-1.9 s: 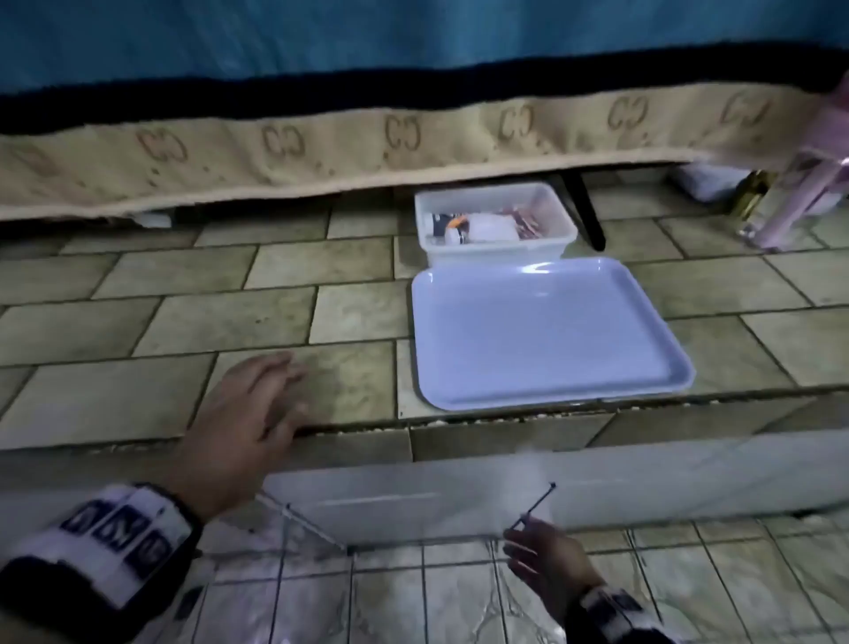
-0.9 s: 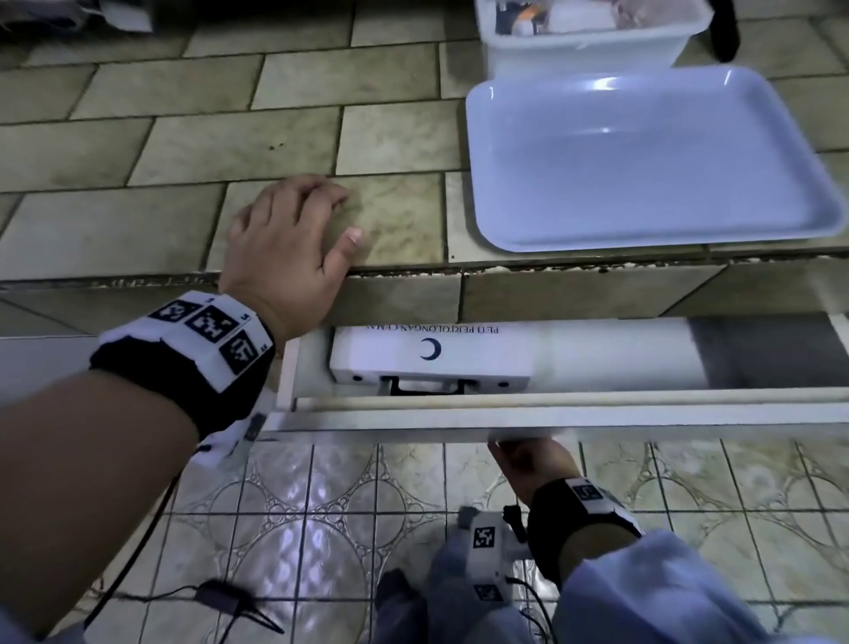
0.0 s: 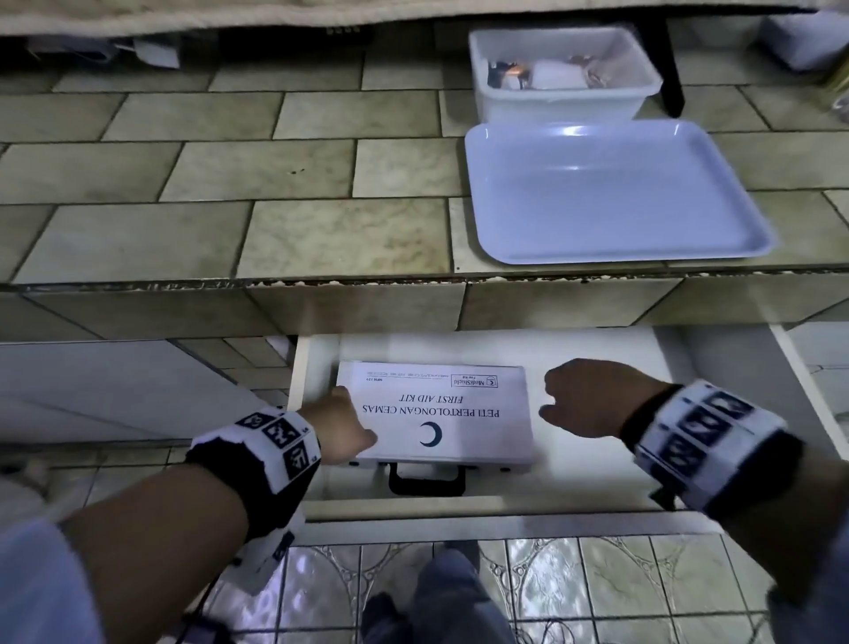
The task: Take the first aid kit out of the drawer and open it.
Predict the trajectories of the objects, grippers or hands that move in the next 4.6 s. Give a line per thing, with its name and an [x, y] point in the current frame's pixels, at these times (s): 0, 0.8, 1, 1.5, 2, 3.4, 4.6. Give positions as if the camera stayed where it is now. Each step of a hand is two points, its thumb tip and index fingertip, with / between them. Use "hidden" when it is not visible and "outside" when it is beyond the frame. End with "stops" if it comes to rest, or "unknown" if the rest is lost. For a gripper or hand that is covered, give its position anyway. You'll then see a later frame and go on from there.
white drawer: [557, 445] [557, 445] [557, 445] [557, 445] [557, 445] [547, 386] hidden
white first aid kit: [435, 418] [443, 411] [442, 411] [456, 417] [306, 273] [272, 158] [299, 119]
left hand: [373, 432]/[343, 411] [381, 421]/[366, 431] [389, 425]/[373, 431] [367, 443]/[358, 428] [101, 315]/[51, 255] [333, 477]/[348, 424] [211, 126]/[193, 145]
right hand: [544, 400]/[560, 403] [528, 412]/[540, 415] [518, 410]/[527, 405] [564, 414]/[565, 417] [463, 248]/[486, 252] [560, 485]/[580, 455] [402, 119]/[390, 130]

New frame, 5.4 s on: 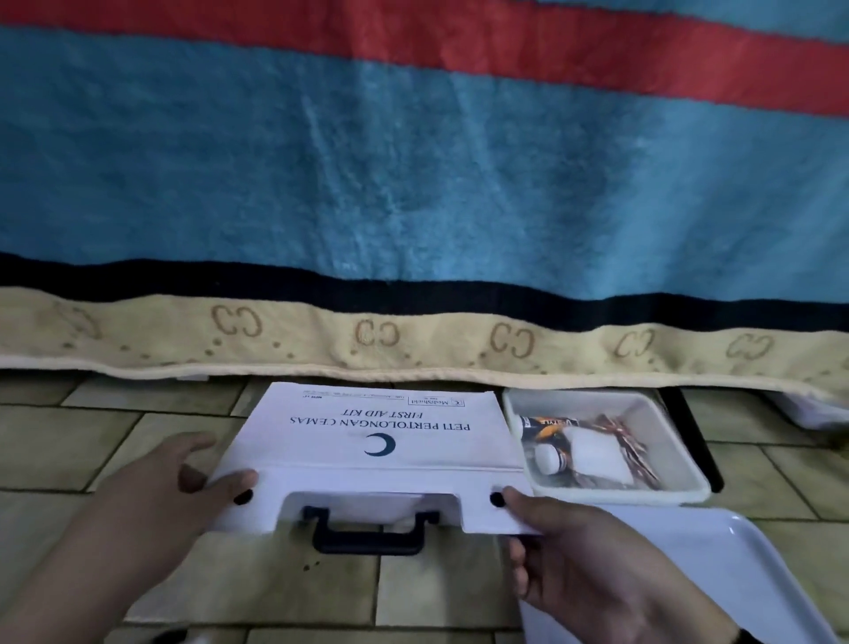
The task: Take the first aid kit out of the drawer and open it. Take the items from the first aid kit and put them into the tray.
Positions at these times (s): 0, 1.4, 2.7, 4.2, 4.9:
white first aid kit: [378, 458] [401, 417] [411, 423] stops
clear plastic container lid: [602, 444] [602, 444] [602, 444] [813, 398] hidden
left hand: [275, 459]/[231, 435] [314, 340]/[295, 334] [396, 385]/[402, 326] [575, 484]/[595, 481] [592, 474]/[620, 471]
right hand: [493, 496]/[485, 500] [516, 367]/[548, 379] [506, 498]/[474, 467] outside [736, 510]/[730, 522]

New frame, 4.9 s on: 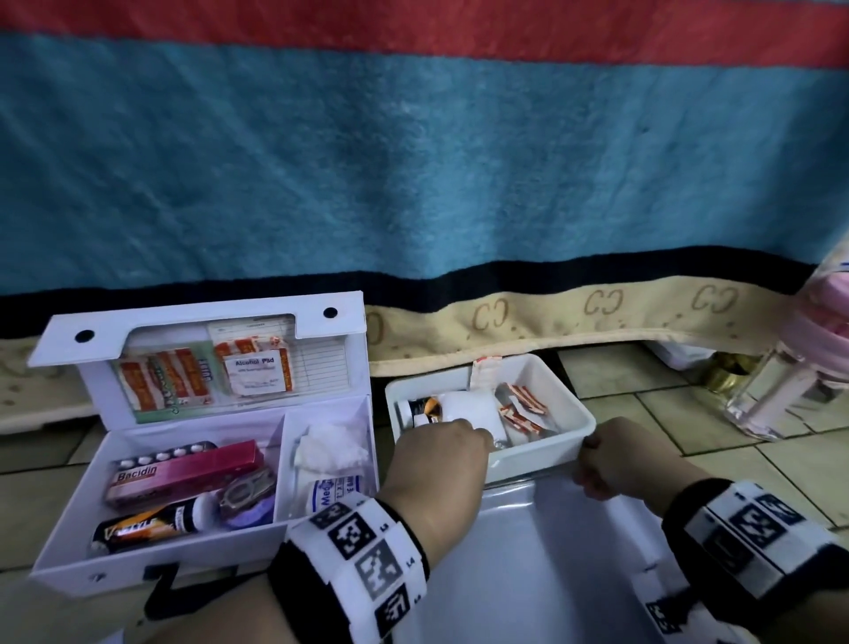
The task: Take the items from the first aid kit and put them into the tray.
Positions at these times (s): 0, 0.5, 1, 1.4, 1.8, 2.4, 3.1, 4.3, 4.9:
white first aid kit: [219, 445] [219, 445] [236, 437] [239, 438] [230, 433] stops
white plastic container: [488, 420] [492, 423] [469, 436] stops
blue tape roll: [249, 506] [249, 506] [249, 506] [249, 506] [249, 506] [237, 499] [425, 570] hidden [371, 606]
small brown packet of pins: [247, 489] [247, 489] [247, 489] [247, 489] [247, 489] [247, 489] [247, 489] hidden [480, 495]
left hand: [442, 458]/[477, 449] [452, 443]/[456, 424] [129, 497]/[112, 459] [143, 500]/[103, 427] [132, 499]/[107, 430] [123, 506]/[109, 430] [135, 496]/[108, 426] [125, 505]/[104, 431] [139, 494]/[109, 429]
right hand: [600, 463]/[589, 477] [604, 423]/[588, 395] [415, 632]/[390, 560] [397, 621]/[388, 554] [214, 498]/[227, 513] [242, 486]/[255, 483] [441, 586]/[432, 568] [244, 488]/[247, 478] [488, 518]/[505, 508]

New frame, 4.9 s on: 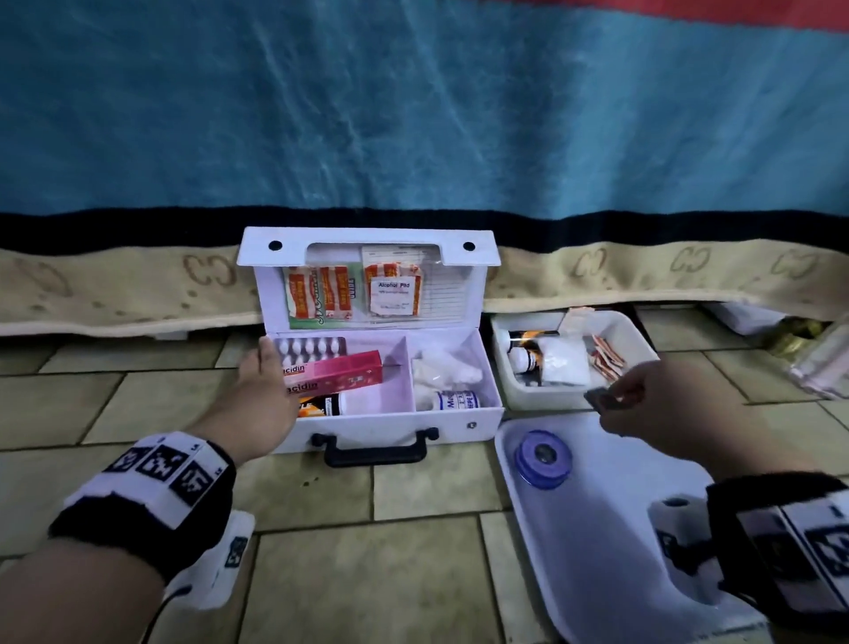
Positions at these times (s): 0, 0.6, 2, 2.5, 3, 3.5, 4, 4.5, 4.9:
small brown packet of pins: [601, 398] hidden [587, 448] stops
orange and black tube: [322, 406] [322, 406] [574, 533] [561, 544] stops
pink Bacidin box: [333, 374] [333, 374] [333, 374] [333, 374] [326, 375] [366, 385] [694, 445] [657, 452] [654, 453]
right hand: [603, 421]/[615, 415] [427, 357]/[412, 358] [571, 584]/[606, 572] [484, 483]/[496, 442] [372, 398]/[374, 380] [402, 370]/[382, 375] [749, 496]/[738, 491] [639, 509]/[652, 516] [348, 399]/[352, 378]

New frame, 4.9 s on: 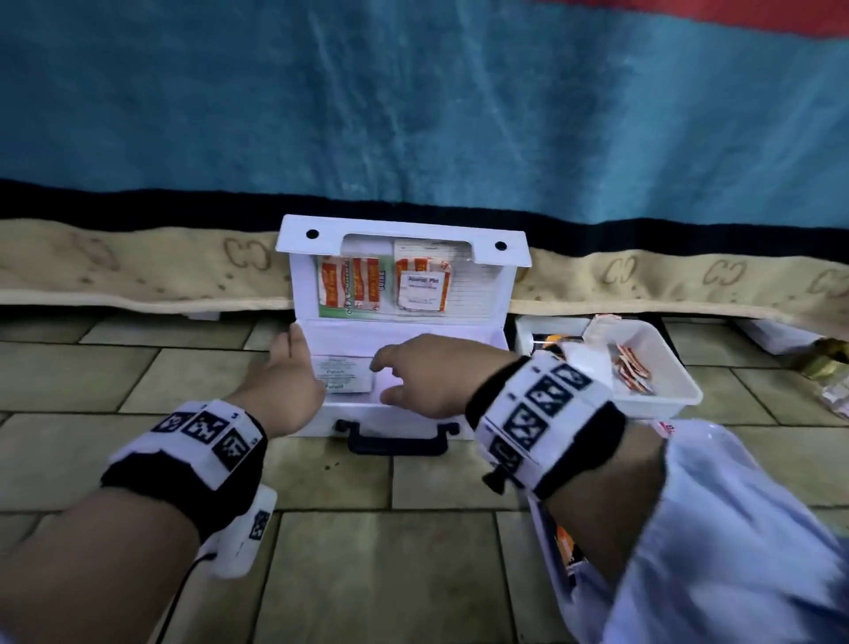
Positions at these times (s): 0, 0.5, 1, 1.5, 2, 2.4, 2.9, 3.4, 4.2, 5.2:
pink Bacidin box: [682, 462] [681, 462] [681, 462] [681, 462] [681, 462] [681, 462] [771, 467] [769, 455] [766, 429] [766, 429]
pill blister pack: [344, 374] [338, 378] [646, 371] [742, 478] [685, 456] [691, 470] [684, 473] stops
bag of cotton wool: [469, 367] [469, 367] [469, 367] [469, 367] [469, 367] [469, 367] [469, 367] [469, 367] [614, 318] hidden
left hand: [318, 376]/[289, 321] [317, 382]/[289, 322] [313, 371]/[291, 322] [442, 408]/[448, 409] [448, 411]/[446, 416] [444, 412]/[443, 417] [444, 411]/[445, 416] [407, 412]/[386, 418] stops
right hand: [374, 388]/[377, 368] [321, 388]/[359, 375] [661, 360]/[672, 352] [759, 489]/[741, 464] [692, 474]/[680, 448] [702, 523]/[686, 470] [739, 509]/[694, 490] [518, 377]/[498, 370] [642, 337]/[633, 321] [482, 392]/[468, 386]

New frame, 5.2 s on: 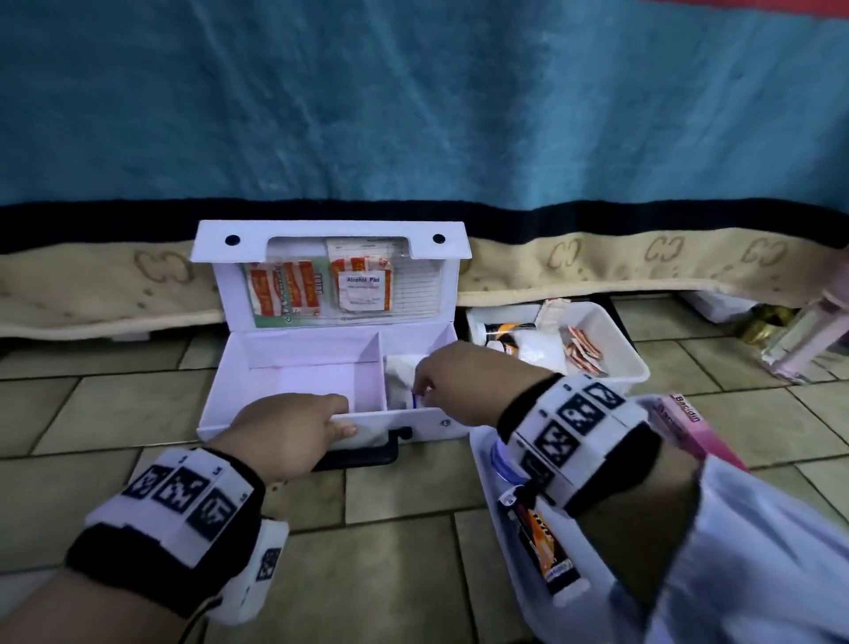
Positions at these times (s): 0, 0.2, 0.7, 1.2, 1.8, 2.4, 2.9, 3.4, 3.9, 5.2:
wrapped crepe bandage with blue print: [419, 398] [419, 399] [573, 428] [574, 518] stops
small white gauze roll: [407, 373] [407, 373] [407, 373] [407, 373] [404, 361] [563, 438] [553, 444] [551, 444] hidden hidden
right hand: [434, 391]/[420, 385] [432, 395]/[424, 385] [556, 431]/[577, 434] [529, 435]/[551, 435] [409, 384]/[403, 376] [583, 456]/[567, 468] [607, 429]/[583, 447] [507, 383]/[497, 388] [360, 424]/[404, 401] [453, 387]/[434, 378]

